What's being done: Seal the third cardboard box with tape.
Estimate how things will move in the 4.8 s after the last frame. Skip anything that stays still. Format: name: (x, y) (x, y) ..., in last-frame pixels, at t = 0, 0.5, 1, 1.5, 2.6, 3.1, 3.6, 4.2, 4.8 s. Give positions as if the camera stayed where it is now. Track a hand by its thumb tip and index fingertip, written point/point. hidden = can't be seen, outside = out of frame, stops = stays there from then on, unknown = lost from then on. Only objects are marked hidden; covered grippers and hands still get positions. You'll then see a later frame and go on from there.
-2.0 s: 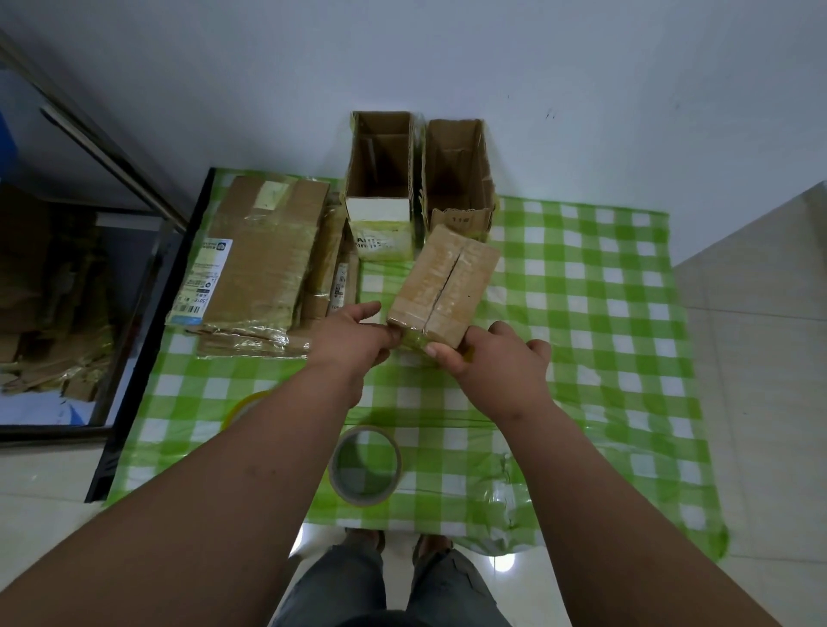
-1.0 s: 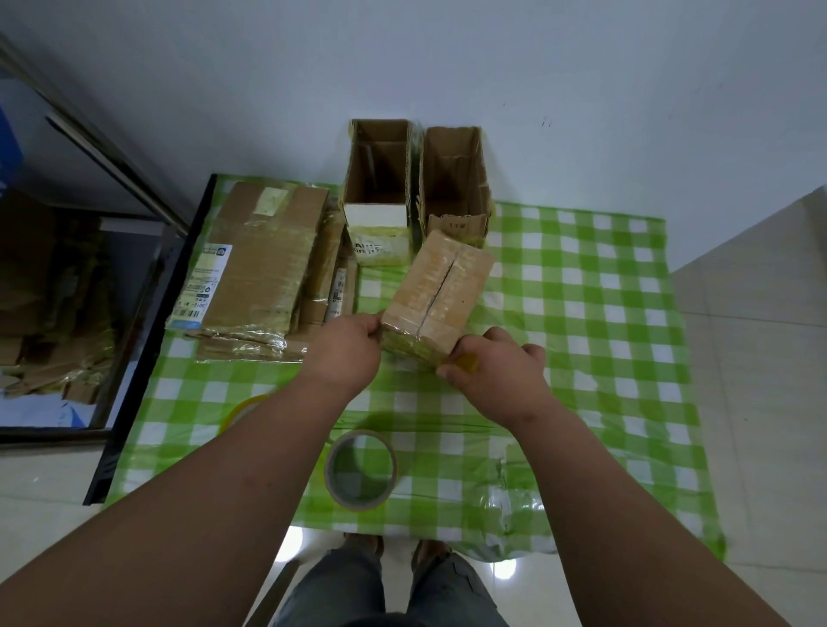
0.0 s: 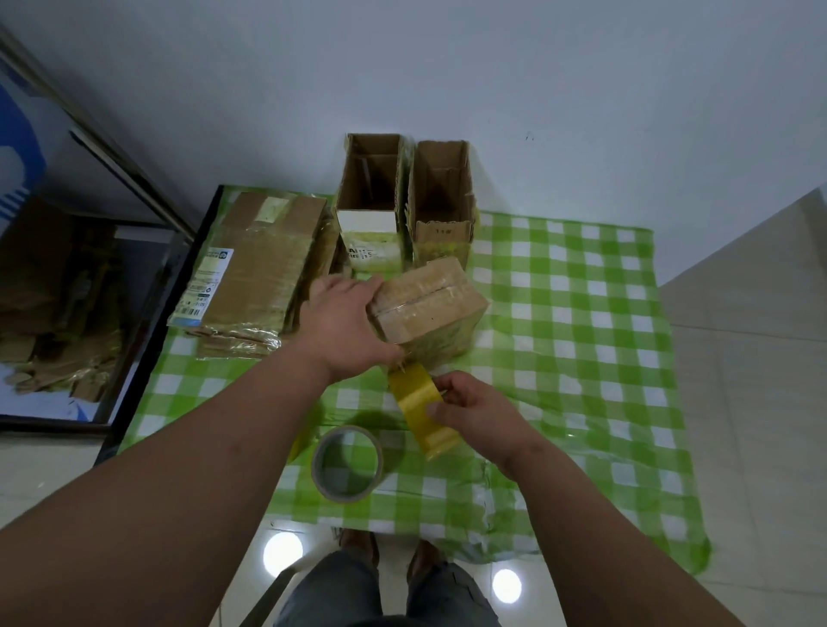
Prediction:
yellow packing tape roll: (424, 410) (410, 418) (423, 432) (424, 432) stops
green utility knife: hidden (497, 408) (497, 408) hidden (458, 368) (420, 371) (403, 367) (418, 361) (468, 363)
left hand: (416, 357)/(376, 273) (396, 348)/(376, 273) (404, 341)/(382, 276) (401, 364)/(377, 319) (399, 375)/(401, 384) (407, 376)/(400, 387) (395, 384)/(401, 381) (396, 384)/(394, 387) (405, 388)/(402, 387)
right hand: (426, 404)/(424, 392) (414, 417)/(414, 413) (423, 409)/(424, 417) (457, 404)/(453, 409) (448, 369)/(446, 362) (419, 368)/(418, 357) (402, 362)/(404, 359) (415, 359)/(411, 356) (470, 363)/(462, 354)

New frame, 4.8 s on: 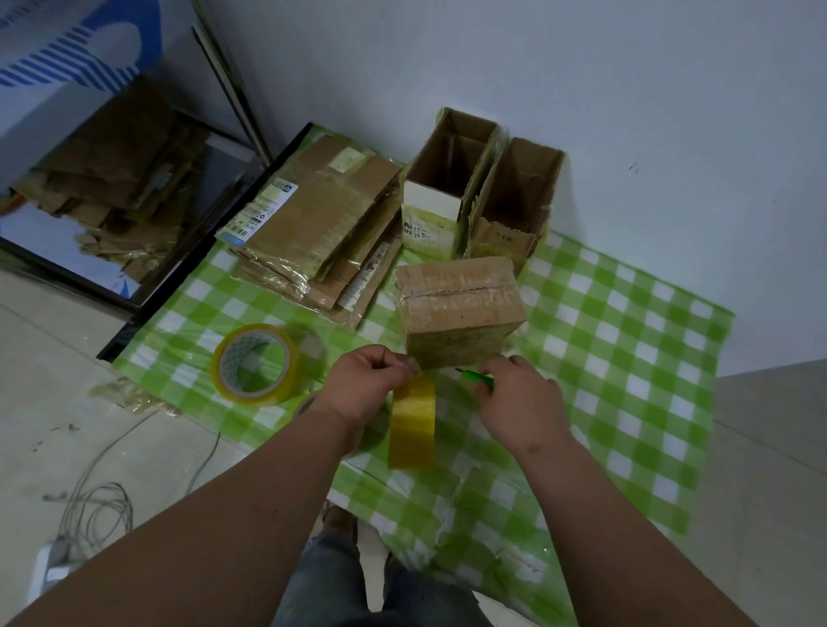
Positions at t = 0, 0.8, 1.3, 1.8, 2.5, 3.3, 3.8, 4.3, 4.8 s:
small cardboard box with white shipping label: (459, 309) (459, 309) (448, 290) (444, 288) (447, 275) (447, 277) (452, 285) (445, 288) (441, 299)
yellow packing tape roll: (412, 421) (409, 434) (438, 418) (450, 391) (461, 357) (471, 372) (475, 391) (471, 386) (465, 398)
left hand: (408, 378)/(405, 375) (416, 373)/(421, 376) (411, 319)/(405, 262) (405, 310)/(402, 278) (387, 292)/(411, 265) (383, 278)/(394, 276) (415, 264)/(397, 281) (403, 287)/(392, 258) (408, 275)/(387, 270)
right hand: (481, 379)/(477, 366) (424, 385)/(429, 393) (449, 380)/(450, 389) (453, 360)/(457, 364) (473, 329)/(478, 333) (497, 327)/(495, 333) (498, 342)/(497, 351) (486, 347)/(489, 352) (476, 353)/(477, 361)

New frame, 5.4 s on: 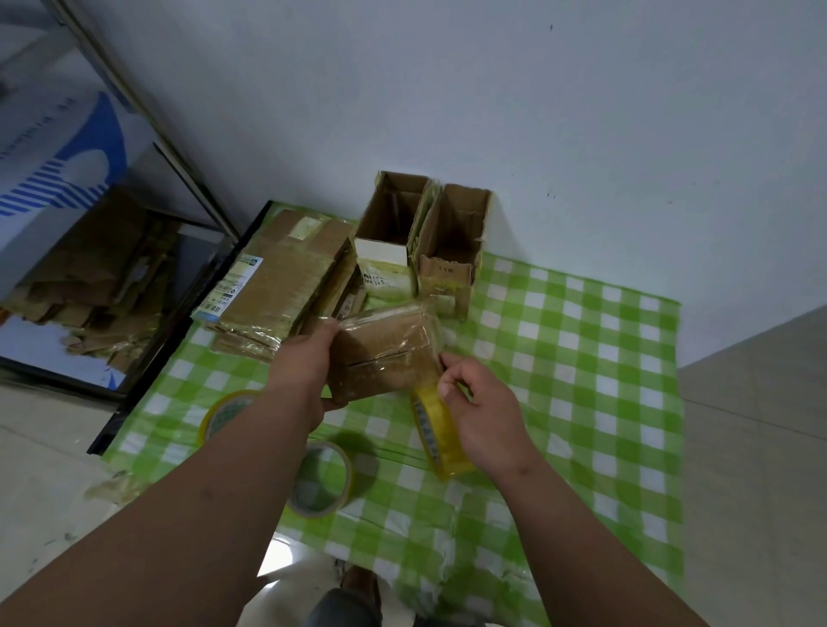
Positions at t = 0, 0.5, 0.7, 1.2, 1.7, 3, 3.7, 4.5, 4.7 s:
small cardboard box with white shipping label: (382, 352) (381, 346) (371, 320) (374, 323) (381, 334) (363, 337) (363, 337) (365, 326) (360, 329)
yellow packing tape roll: (439, 433) (438, 438) (431, 407) (427, 434) (432, 430) (412, 459) (413, 425) (432, 463) (432, 463)
left hand: (340, 321)/(342, 340) (322, 305)/(324, 322) (306, 303)/(319, 313) (322, 309)/(329, 305) (341, 326)/(355, 324) (394, 399)/(385, 388) (398, 413)/(397, 417) (330, 335)/(335, 339) (325, 333)/(331, 345)
right hand: (440, 383)/(437, 390) (437, 392)/(434, 400) (434, 379)/(432, 385) (430, 386)/(429, 395) (434, 387)/(429, 394) (419, 411)/(413, 418) (409, 429)/(450, 377) (399, 358)/(410, 341) (404, 352)/(405, 352)

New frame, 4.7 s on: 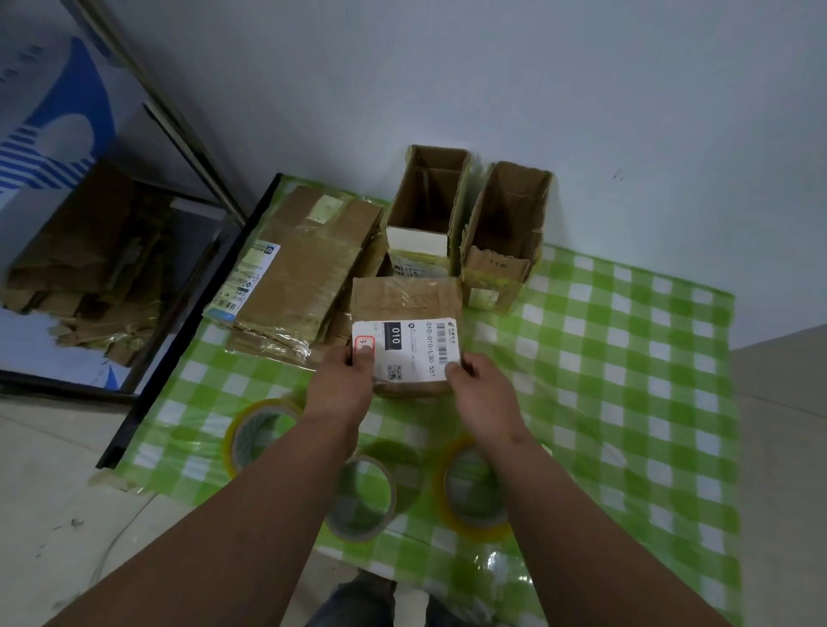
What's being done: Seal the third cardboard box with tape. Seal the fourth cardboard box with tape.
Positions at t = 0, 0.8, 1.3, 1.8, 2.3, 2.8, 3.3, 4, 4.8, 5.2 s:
small cardboard box with white shipping label: (406, 335) (485, 369) (676, 304) (586, 251) (581, 260) stops
larger cardboard box with blue and white label: (297, 264) (297, 264) (297, 264) (297, 264) (297, 264) (301, 267) (295, 264) (293, 269) (448, 332) (440, 335)
left hand: (362, 337)/(365, 347) (421, 335)/(422, 324) (638, 304)/(633, 297) (572, 277)/(558, 214) (432, 255)/(418, 232) (257, 299)/(244, 289) (224, 296)/(224, 272) (218, 249)/(206, 240) (368, 282)/(376, 279) (360, 284)/(379, 303)
right hand: (452, 358)/(449, 355) (503, 433)/(511, 367) (649, 364)/(668, 329) (583, 299)/(596, 270) (556, 337)/(556, 345) (339, 317)/(349, 303) (312, 302)/(331, 291) (370, 357)/(356, 298) (530, 349)/(578, 310) (508, 368)/(538, 315)

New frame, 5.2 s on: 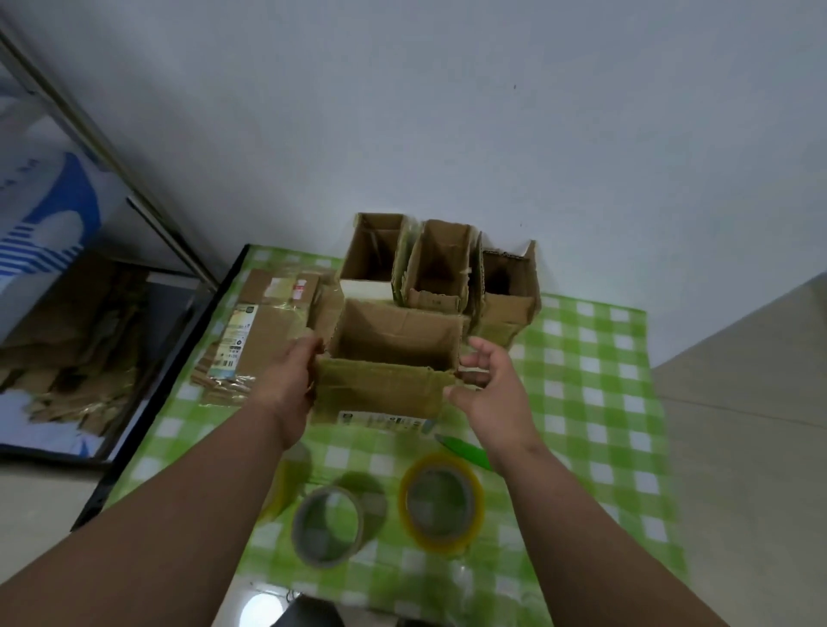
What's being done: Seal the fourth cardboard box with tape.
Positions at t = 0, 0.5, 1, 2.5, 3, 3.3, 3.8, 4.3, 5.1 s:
yellow packing tape roll: (441, 503) (441, 503) (441, 503) (441, 503) (434, 503) (443, 497) (430, 484) (431, 461) (443, 451)
larger cardboard box with blue and white label: (389, 366) (383, 373) (382, 373) (387, 388) (382, 384) (380, 384) (371, 387) stops
left hand: (316, 329)/(335, 344) (358, 362)/(350, 372) (363, 407)/(353, 368) (354, 387)/(358, 364) (353, 396)/(358, 366) (351, 415)/(356, 388) (385, 464)/(405, 428) (396, 434)/(409, 421) (428, 445)/(426, 445)
right hand: (445, 387)/(466, 340) (426, 411)/(430, 358) (410, 415)/(415, 365) (429, 399)/(426, 376) (416, 485)/(437, 491) (428, 548)/(428, 527) (433, 522)/(440, 504) (433, 489)/(438, 479) (459, 412)/(430, 423)

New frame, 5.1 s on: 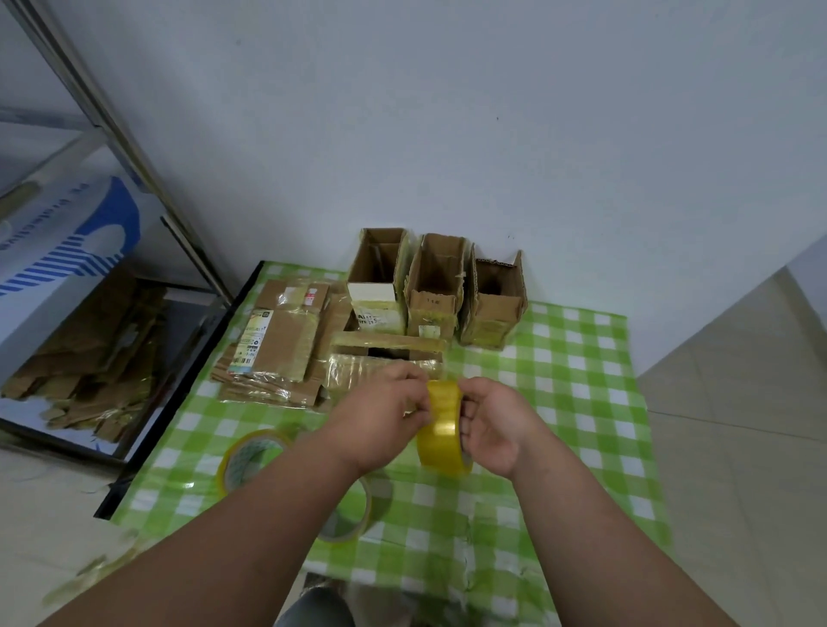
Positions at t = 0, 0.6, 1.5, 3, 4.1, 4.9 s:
yellow packing tape roll: (443, 427) (387, 385) (414, 321) (461, 345) (488, 358) (502, 371)
larger cardboard box with blue and white label: (384, 365) (384, 365) (384, 365) (385, 368) (413, 378) (417, 374)
left hand: (430, 413)/(428, 413) (352, 333)/(346, 342) (277, 308)/(272, 306) (325, 367)/(338, 355) (374, 351)/(354, 353) (371, 348)/(357, 349)
right hand: (457, 387)/(431, 397) (372, 362)/(384, 382) (401, 291)/(413, 306) (436, 320)/(453, 329) (491, 328)/(502, 344) (479, 342)/(499, 350)

